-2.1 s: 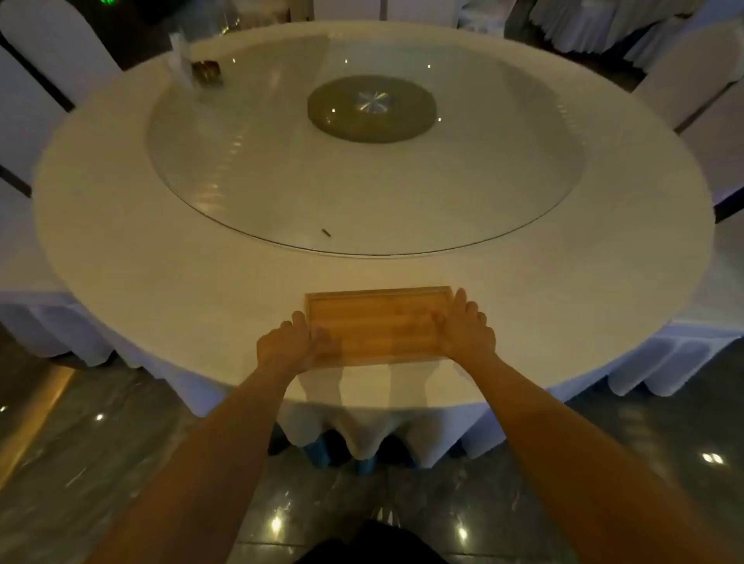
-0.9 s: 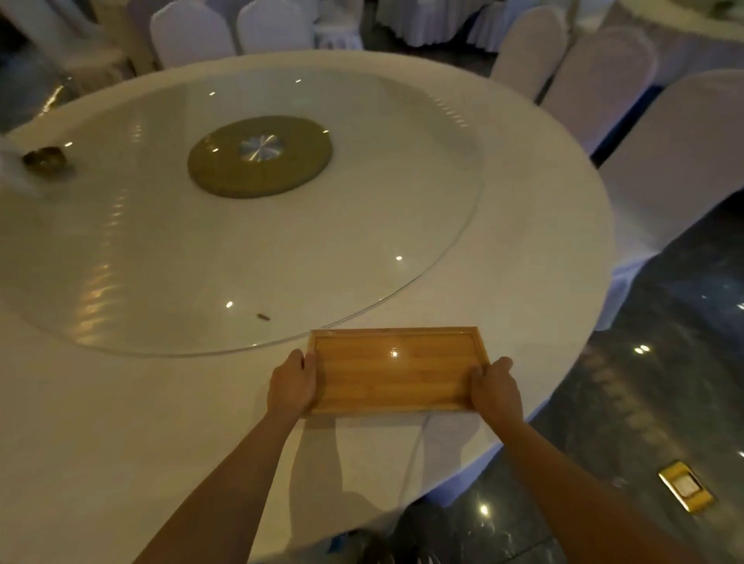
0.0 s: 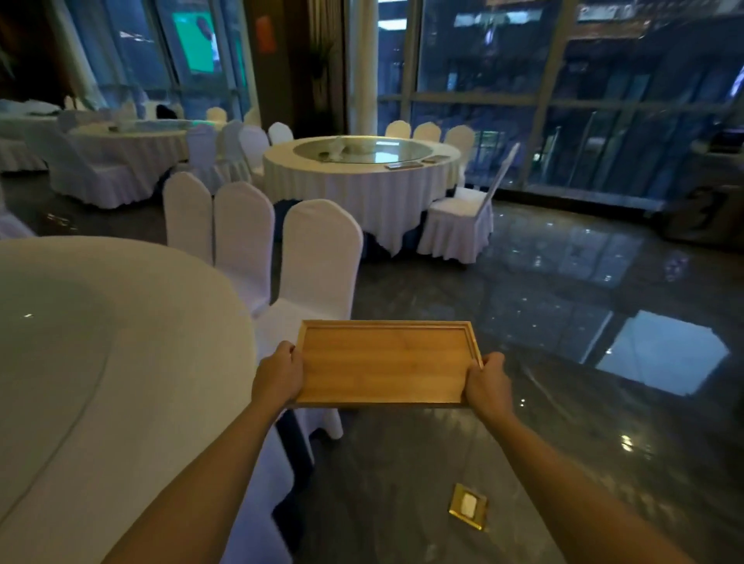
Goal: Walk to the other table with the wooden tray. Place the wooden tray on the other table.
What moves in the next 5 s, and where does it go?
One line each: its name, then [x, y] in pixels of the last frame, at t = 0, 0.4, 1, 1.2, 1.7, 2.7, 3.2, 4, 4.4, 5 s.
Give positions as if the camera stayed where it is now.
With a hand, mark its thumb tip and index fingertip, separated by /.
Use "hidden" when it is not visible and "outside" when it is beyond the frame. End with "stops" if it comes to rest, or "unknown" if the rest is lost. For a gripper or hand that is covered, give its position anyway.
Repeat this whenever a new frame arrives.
rectangular wooden tray: [386, 363] [447, 280] [449, 194] [449, 185] [439, 165] [414, 151] [405, 161] stops
left hand: [293, 346]/[293, 353] [385, 263]/[381, 273] [408, 187]/[406, 196] [413, 180]/[411, 188] [411, 162]/[411, 169] [396, 151]/[393, 158] [387, 163]/[385, 169] stops
right hand: [477, 362]/[478, 364] [512, 283]/[512, 288] [489, 196]/[489, 198] [484, 187]/[484, 188] [464, 163]/[464, 166] [430, 151]/[428, 155] [420, 161]/[418, 164] stops

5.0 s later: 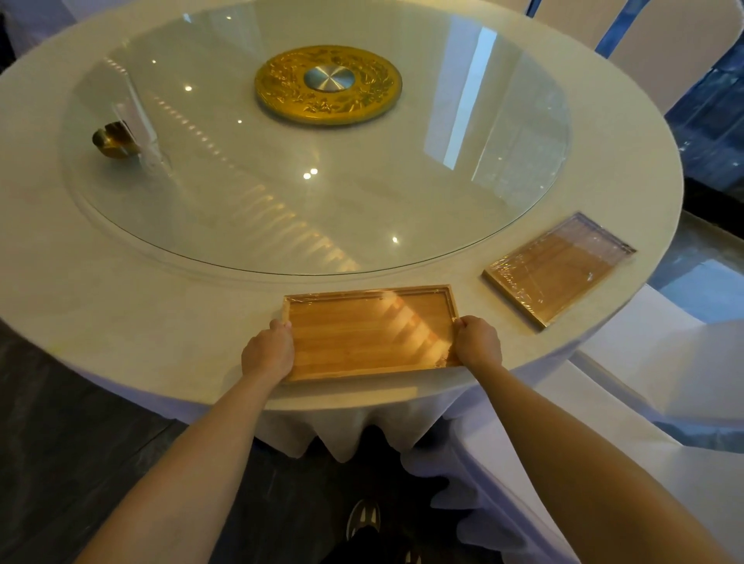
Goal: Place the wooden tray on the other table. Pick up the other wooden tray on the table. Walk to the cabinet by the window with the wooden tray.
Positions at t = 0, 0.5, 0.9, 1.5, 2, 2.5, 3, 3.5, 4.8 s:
plastic-wrapped wooden tray: [559, 269] [559, 269] [559, 269] [549, 269] [552, 266] [451, 275] [374, 321] [370, 326] [369, 326]
left hand: [284, 320]/[275, 328] [336, 277]/[317, 281] [488, 263]/[465, 272] [494, 272]/[471, 286] [489, 254]/[470, 262] [366, 255]/[350, 261] [286, 300]/[276, 313] [283, 305]/[273, 316] [291, 313]/[286, 329]
right hand: [463, 327]/[454, 328] [494, 279]/[509, 273] [598, 242]/[608, 240] [599, 237]/[608, 241] [619, 247]/[630, 253] [534, 257]/[538, 269] [462, 306]/[465, 317] [458, 319]/[457, 326] [449, 315]/[447, 331]

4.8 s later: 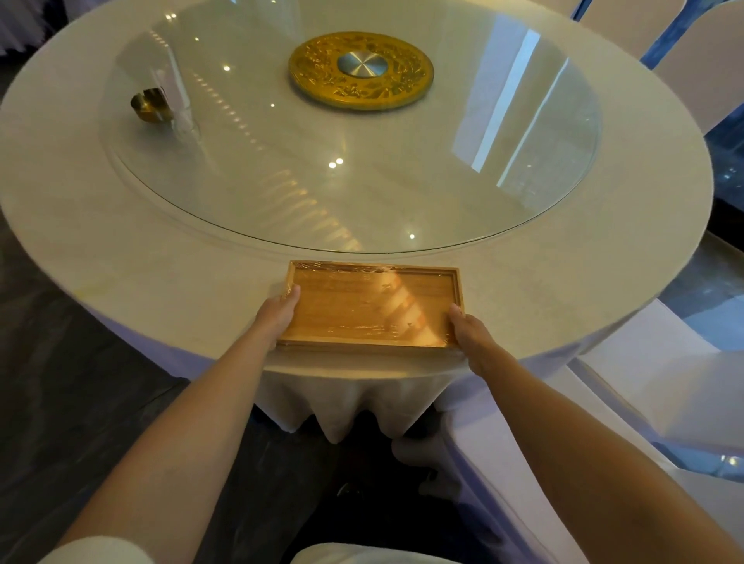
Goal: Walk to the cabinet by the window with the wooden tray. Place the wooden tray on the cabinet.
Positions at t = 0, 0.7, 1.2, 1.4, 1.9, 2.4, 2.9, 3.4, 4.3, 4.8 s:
rectangular wooden tray: hidden hidden [564, 353] outside outside hidden hidden hidden hidden hidden
plastic-wrapped wooden tray: [372, 305] [407, 289] [594, 303] outside hidden hidden hidden hidden hidden hidden
rectangular wooden tray: hidden hidden [551, 355] [714, 436] outside hidden hidden hidden hidden hidden
left hand: [298, 283]/[292, 299] [333, 255]/[328, 275] [512, 235]/[484, 256] [694, 279]/[631, 288] outside unknown
right hand: [451, 302]/[448, 320] [491, 298]/[486, 316] [734, 363]/[691, 376] outside unknown

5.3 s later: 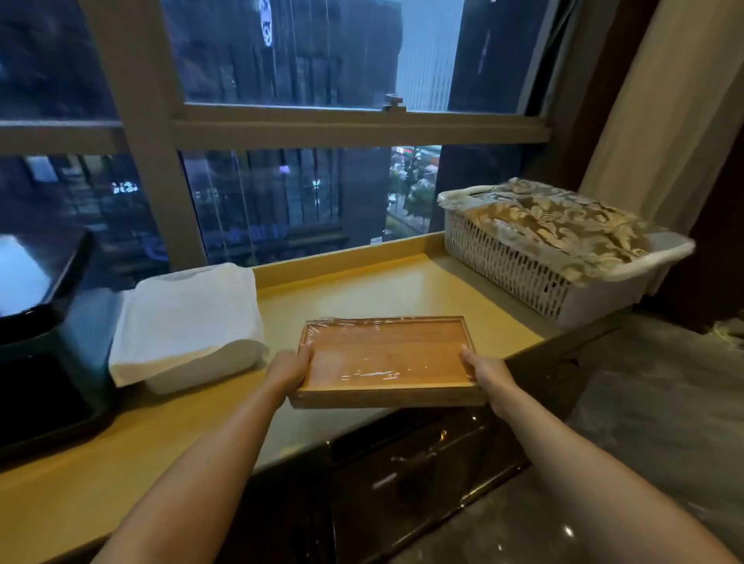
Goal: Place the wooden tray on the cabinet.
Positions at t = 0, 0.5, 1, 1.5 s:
rectangular wooden tray: [388, 398] [380, 307] [368, 299] [361, 295]
plastic-wrapped wooden tray: [387, 355] [371, 280] [358, 276] [352, 274]
rectangular wooden tray: [388, 405] [381, 310] [369, 301] [362, 297]
left hand: [311, 341]/[303, 366] [320, 284]/[314, 304] [313, 278]/[309, 297] [308, 273]/[304, 291]
right hand: [460, 346]/[456, 369] [414, 268]/[418, 278] [394, 262]/[396, 277] [387, 261]/[388, 273]

